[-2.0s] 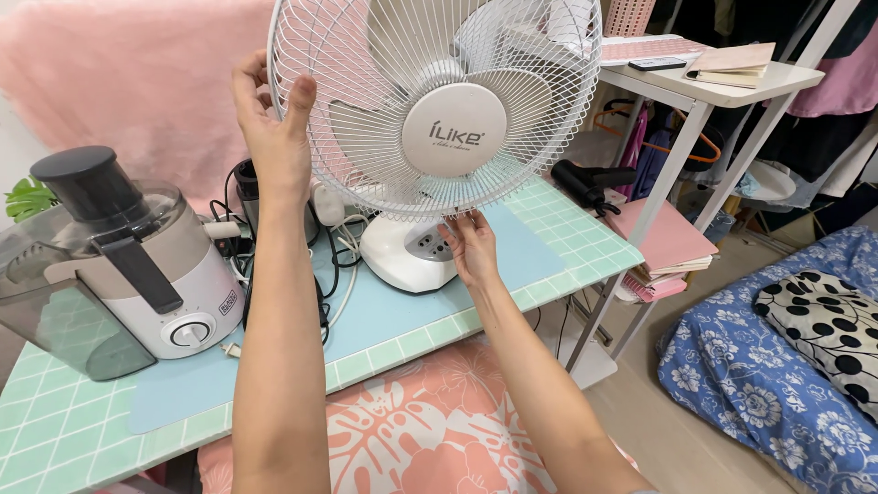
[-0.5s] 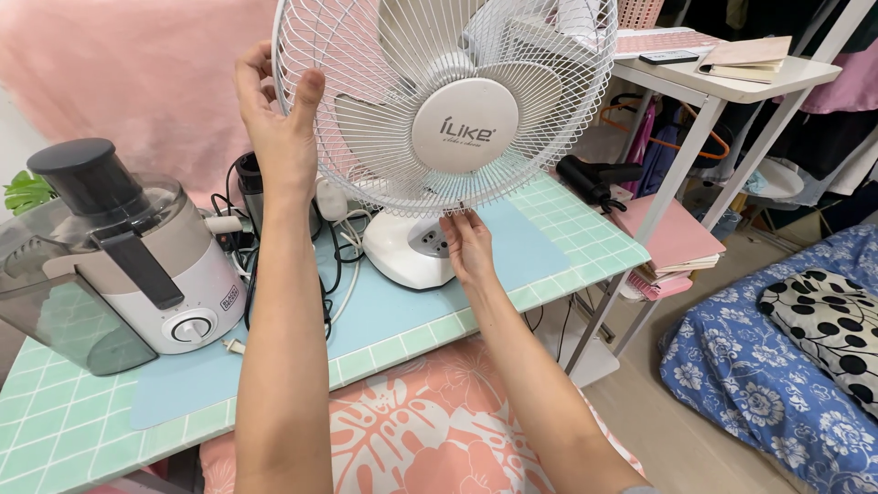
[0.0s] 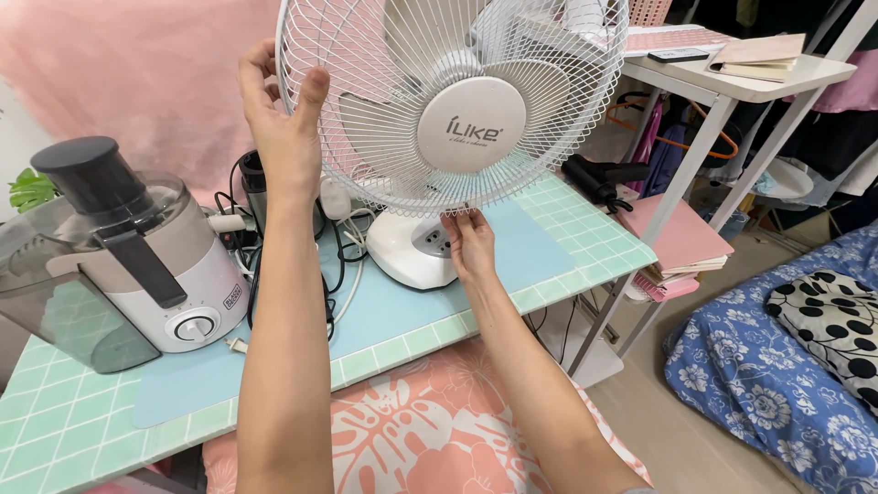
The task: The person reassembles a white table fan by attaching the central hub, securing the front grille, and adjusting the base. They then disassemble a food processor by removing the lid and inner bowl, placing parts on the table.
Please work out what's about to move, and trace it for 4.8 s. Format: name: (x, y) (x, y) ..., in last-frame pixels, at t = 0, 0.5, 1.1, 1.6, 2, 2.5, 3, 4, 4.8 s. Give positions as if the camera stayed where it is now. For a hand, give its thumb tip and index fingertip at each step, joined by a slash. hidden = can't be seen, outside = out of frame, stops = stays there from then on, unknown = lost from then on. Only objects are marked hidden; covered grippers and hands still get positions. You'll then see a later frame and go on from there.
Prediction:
right hand: (462, 209)/(458, 205) (461, 207)/(461, 194) (459, 206)/(467, 188) (472, 206)/(466, 201) (471, 205)/(463, 201) (469, 202)/(463, 192) (472, 206)/(463, 206) (470, 202)/(463, 196) (463, 209)/(465, 203)

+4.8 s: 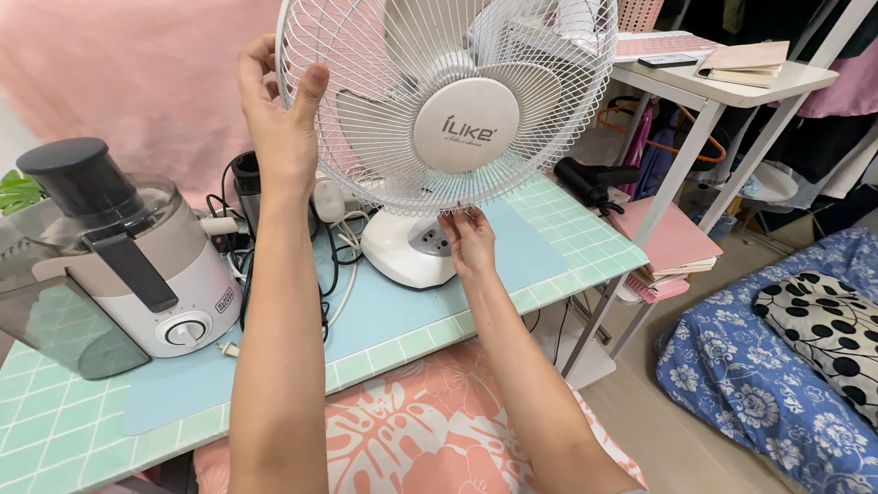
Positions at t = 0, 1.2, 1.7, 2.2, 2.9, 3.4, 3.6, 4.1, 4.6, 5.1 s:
left hand: (324, 70)/(287, 42) (320, 72)/(284, 42) (320, 73)/(285, 43) (326, 88)/(288, 54) (319, 79)/(284, 48) (321, 77)/(288, 47) stops

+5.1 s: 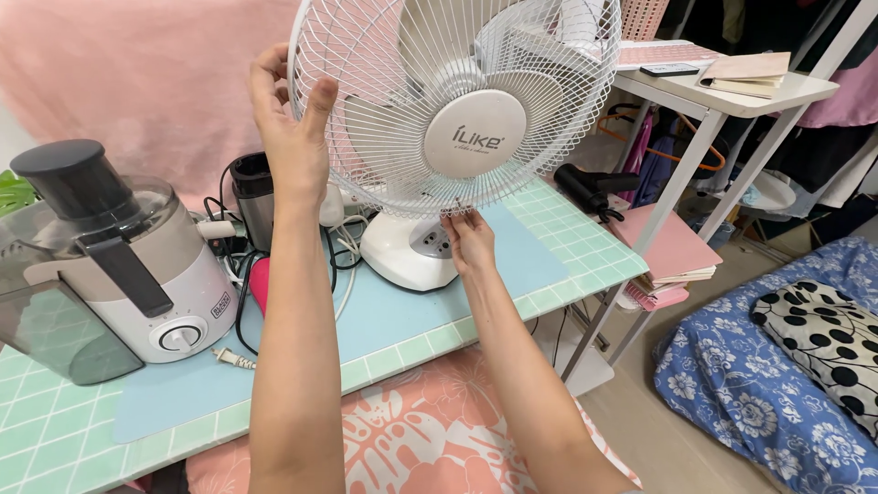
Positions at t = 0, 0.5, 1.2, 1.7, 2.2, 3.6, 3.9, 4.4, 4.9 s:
white table fan: (465, 137) (462, 136) (449, 133) (455, 138) (456, 136) (448, 131) (463, 133) (519, 130) (546, 126)
left hand: (333, 81)/(301, 53) (328, 82)/(297, 51) (298, 70)/(278, 37) (307, 85)/(277, 50) (341, 179)/(300, 164) (420, 239)/(401, 210) (434, 237)/(416, 210) (470, 232)/(456, 202) (498, 223)/(486, 197)
right hand: (457, 212)/(457, 204) (453, 210)/(449, 199) (450, 214)/(448, 199) (466, 216)/(476, 193) (454, 224)/(467, 205) (404, 205)/(409, 181) (420, 201)/(427, 177) (458, 196)/(468, 174) (496, 195)/(508, 173)

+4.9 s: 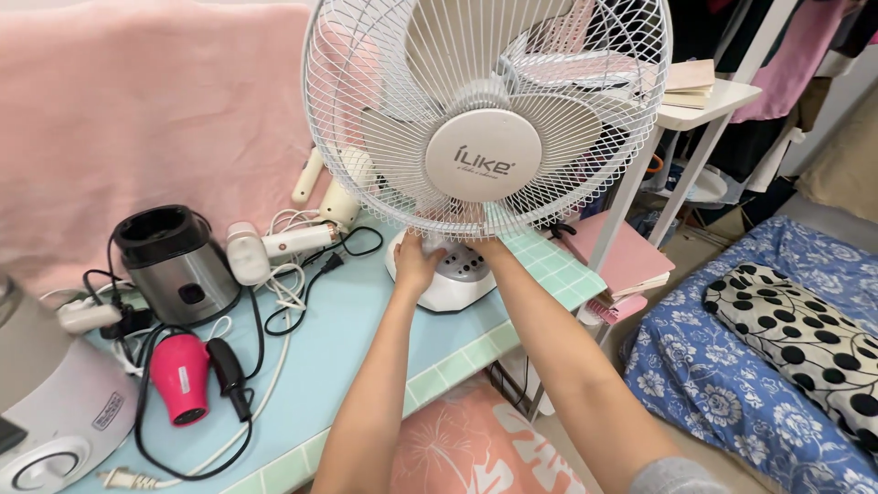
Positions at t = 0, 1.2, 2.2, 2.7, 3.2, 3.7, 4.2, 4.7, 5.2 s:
white table fan: (479, 154) (503, 146) (357, 209) stops
left hand: (445, 252)/(428, 226) (445, 250)/(425, 224) (325, 307)/(296, 286) (190, 350)/(146, 327) outside outside outside outside outside
right hand: (440, 220)/(449, 195) (496, 241)/(508, 225) (399, 278)/(401, 258) (281, 302)/(279, 278) (103, 367)/(93, 338) (8, 420)/outside outside outside outside

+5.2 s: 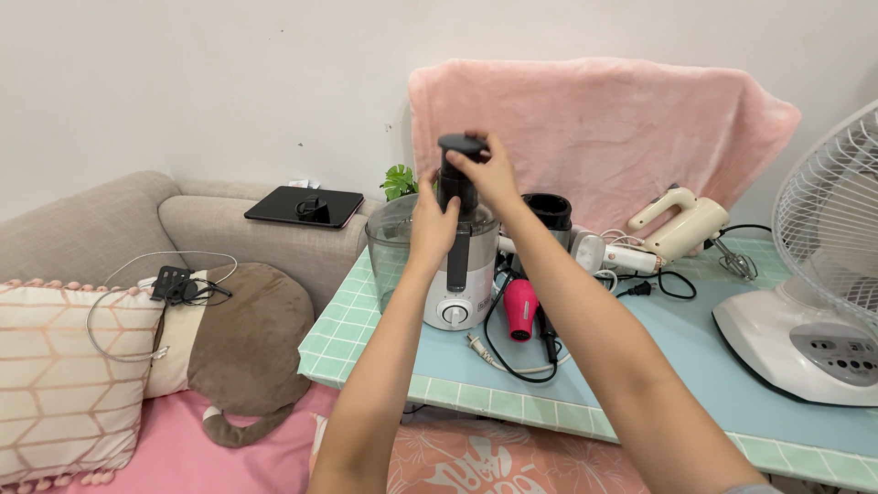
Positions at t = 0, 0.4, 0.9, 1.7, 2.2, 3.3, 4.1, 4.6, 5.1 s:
black food pusher: (460, 166) (486, 129) (586, 198) (618, 346) (618, 346) (716, 364) stops
small white juicer spout: (506, 244) (506, 244) (506, 244) (506, 244) (506, 244) (510, 246) (506, 246) (540, 263) (633, 317)
left hand: (455, 198)/(433, 170) (463, 202)/(438, 170) (467, 231)/(444, 197) (475, 278)/(455, 239) (445, 282)/(450, 237) (515, 276)/(506, 254) (514, 264)/(513, 246) (529, 276)/(527, 258) (598, 315)/(596, 298)
right hand: (453, 156)/(468, 133) (493, 108)/(515, 89) (601, 163)/(614, 159) (596, 308)/(625, 305) (592, 314)/(625, 300) (516, 241)/(519, 244) (511, 239)/(506, 247) (545, 266)/(538, 259) (634, 323)/(634, 310)

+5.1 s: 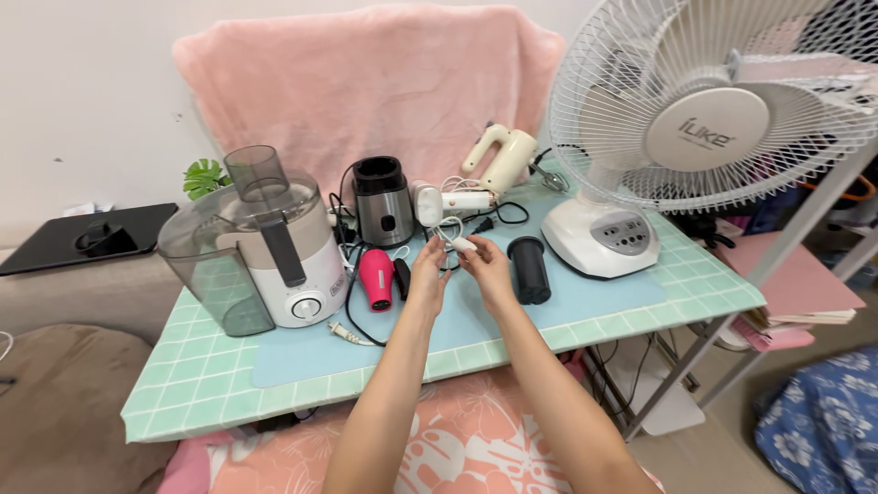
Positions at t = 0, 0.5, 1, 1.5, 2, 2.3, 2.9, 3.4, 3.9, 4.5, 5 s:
small white juicer spout: (464, 246) (477, 274) stops
left hand: (439, 254)/(436, 239) (471, 283)/(449, 264) (467, 284)/(445, 263) (412, 257)/(395, 236) (306, 247)/(280, 222) (266, 255)/(237, 231) (272, 243)/(267, 213) (272, 249)/(276, 213) (267, 245)/(274, 213) (281, 244)/(263, 206) (294, 245)/(268, 207)
right hand: (467, 251)/(466, 239) (480, 281)/(481, 267) (475, 286)/(483, 271) (428, 273)/(434, 257) (334, 275)/(335, 263) (312, 265)/(312, 252) (306, 259)/(311, 250) (315, 266)/(305, 270) stops

